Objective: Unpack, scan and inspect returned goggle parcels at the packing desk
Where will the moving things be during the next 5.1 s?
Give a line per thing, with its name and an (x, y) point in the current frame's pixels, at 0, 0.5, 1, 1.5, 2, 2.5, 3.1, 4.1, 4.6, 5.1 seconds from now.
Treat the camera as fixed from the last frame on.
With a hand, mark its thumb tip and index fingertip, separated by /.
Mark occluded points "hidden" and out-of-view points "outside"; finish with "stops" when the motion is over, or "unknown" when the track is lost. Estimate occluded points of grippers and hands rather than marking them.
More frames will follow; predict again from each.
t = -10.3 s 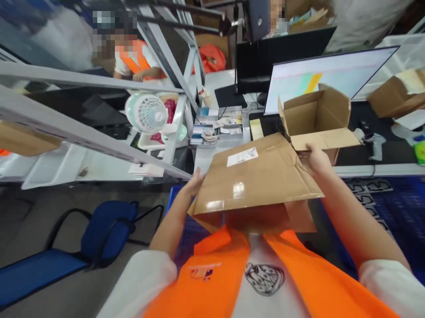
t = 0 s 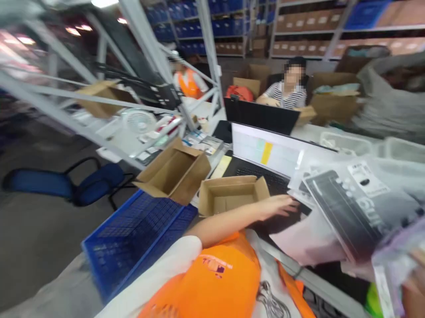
purple pouch with black item: hidden hidden (346, 261) (316, 239) (295, 234) (290, 232) (322, 229) (356, 248) (351, 250) (342, 243)
bunch of frosted and grey plastic bags: hidden (319, 214) (317, 241) (303, 219) (292, 219) (293, 223) (285, 221) (293, 225) hidden hidden
left hand: (295, 201)/(301, 202) (294, 193)/(308, 200) (316, 241)/(313, 244) (292, 229)/(289, 235) (283, 230)/(281, 229) (284, 231)/(281, 231) (276, 225)/(276, 232) (283, 231)/(279, 232) unknown

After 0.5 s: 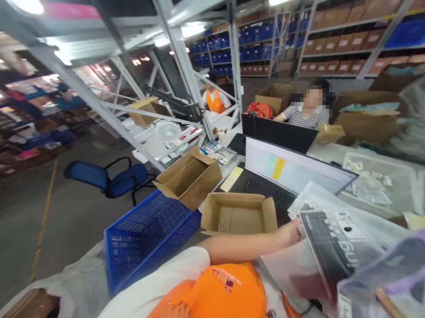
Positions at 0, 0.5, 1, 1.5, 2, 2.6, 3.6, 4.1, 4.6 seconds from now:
purple pouch with black item: hidden (368, 313) (329, 275) (305, 264) (299, 260) (338, 264) (386, 301) (378, 302) (366, 288)
bunch of frosted and grey plastic bags: (329, 243) (329, 276) (314, 247) (303, 245) (303, 250) (294, 246) (302, 252) hidden hidden
left hand: (301, 213)/(318, 224) (326, 276)/(323, 279) (300, 256)/(296, 262) (291, 256)/(289, 254) (292, 257)/(289, 256) (282, 248)/(282, 256) (290, 257)/(285, 257) unknown

